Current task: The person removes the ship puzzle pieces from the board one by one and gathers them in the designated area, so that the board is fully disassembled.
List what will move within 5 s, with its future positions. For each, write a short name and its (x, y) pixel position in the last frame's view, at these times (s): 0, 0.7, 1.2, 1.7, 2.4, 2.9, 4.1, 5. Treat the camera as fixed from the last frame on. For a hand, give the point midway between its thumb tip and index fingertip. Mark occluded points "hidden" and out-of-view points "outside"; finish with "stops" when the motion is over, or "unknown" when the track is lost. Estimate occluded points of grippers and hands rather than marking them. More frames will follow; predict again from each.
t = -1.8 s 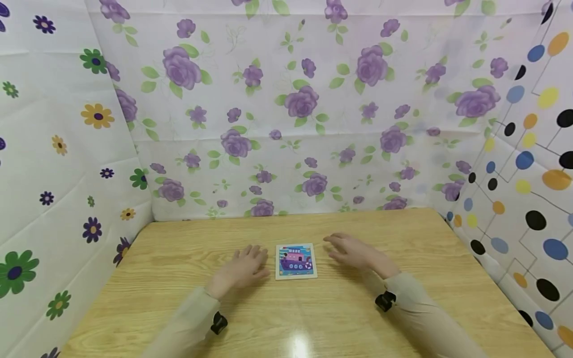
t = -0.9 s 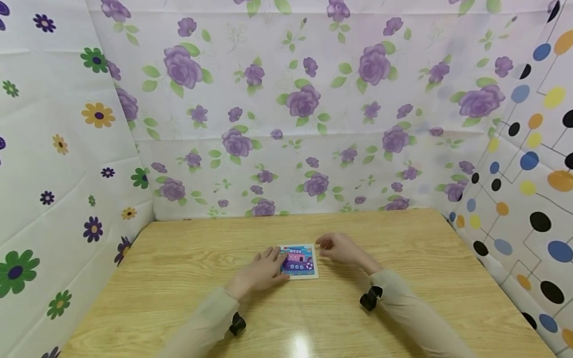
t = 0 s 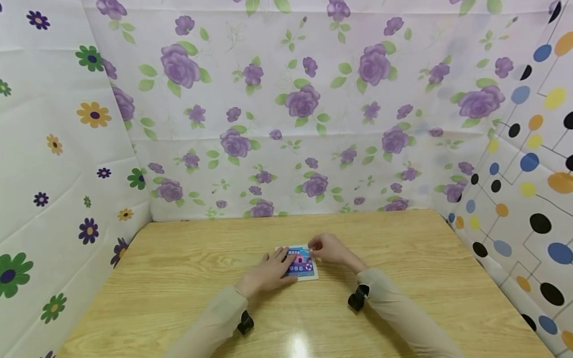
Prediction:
light blue sky puzzle piece: (305, 251) (305, 251) (306, 249) (306, 247) (319, 246) (324, 247) (325, 248) hidden
right hand: (305, 248) (303, 249) (304, 248) (304, 241) (316, 240) (322, 241) (321, 241) (311, 242)

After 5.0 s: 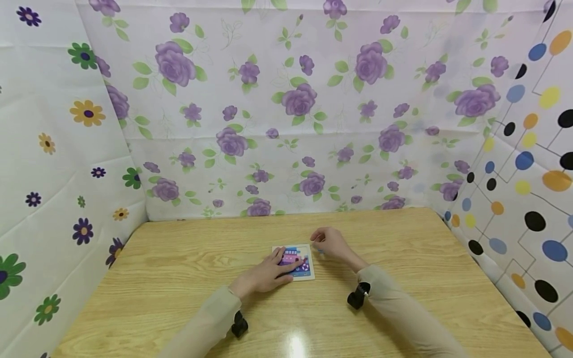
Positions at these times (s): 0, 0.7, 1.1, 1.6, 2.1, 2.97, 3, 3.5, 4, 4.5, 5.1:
blue puzzle piece with ship windows: (291, 252) (291, 252) (291, 252) (290, 252) (292, 252) (293, 250) (294, 251) (306, 247) (318, 247) (330, 245) (338, 245)
right hand: (308, 241) (298, 246) (296, 248) (296, 251) (295, 250) (296, 248) (296, 247) (306, 242) (318, 240) (329, 238) (336, 237)

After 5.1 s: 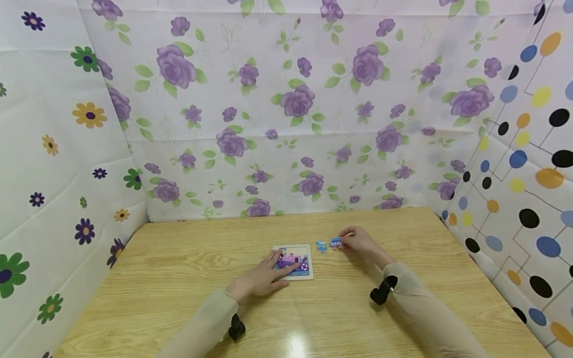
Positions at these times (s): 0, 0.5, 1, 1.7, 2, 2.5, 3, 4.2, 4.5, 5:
right hand: (335, 236) (335, 241) (335, 241) (327, 237) (317, 238) (298, 242) (285, 245) (282, 247) stops

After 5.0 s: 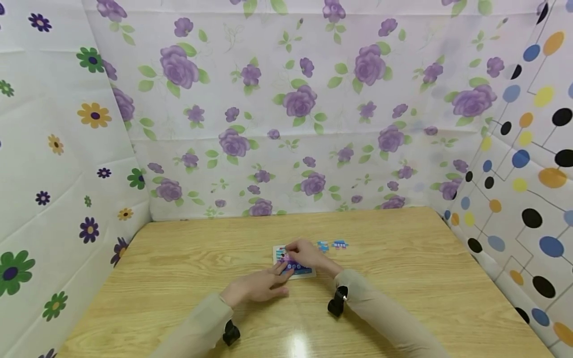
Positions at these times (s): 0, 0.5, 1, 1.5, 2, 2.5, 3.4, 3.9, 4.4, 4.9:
teal and white striped puzzle piece: (281, 254) (281, 254) (281, 254) (281, 254) (281, 253) (281, 252) (287, 246) (301, 242) (319, 239) (333, 239)

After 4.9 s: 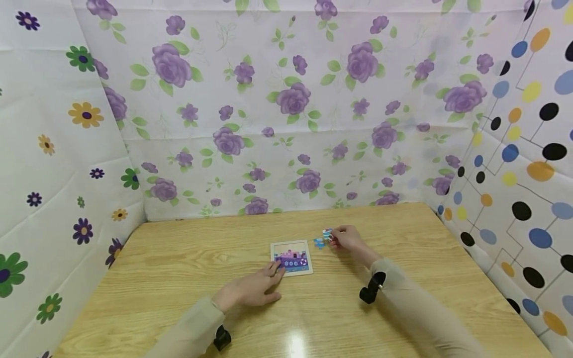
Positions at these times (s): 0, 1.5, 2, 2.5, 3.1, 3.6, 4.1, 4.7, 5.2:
teal and white striped puzzle piece: (329, 236) (353, 239) stops
right hand: (327, 230) (350, 236) (352, 235) (354, 236) (353, 233) (340, 233) (324, 238) (305, 247) (299, 254)

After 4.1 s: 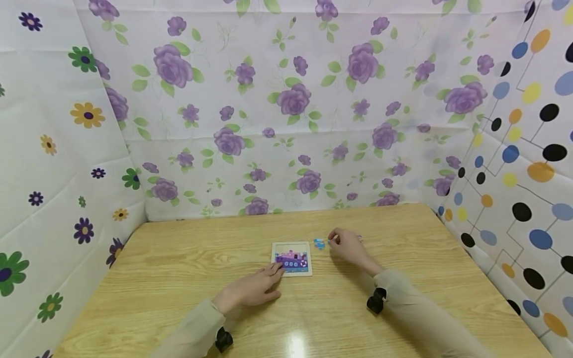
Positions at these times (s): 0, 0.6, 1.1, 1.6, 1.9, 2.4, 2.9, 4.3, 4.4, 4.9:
pink and purple puzzle piece: (301, 257) (301, 257) (301, 257) (300, 255) (300, 255) (301, 254) (304, 250) (322, 256) stops
right hand: (324, 239) (306, 247) (299, 254) (299, 255) (299, 254) (299, 252) (302, 246) (321, 249) stops

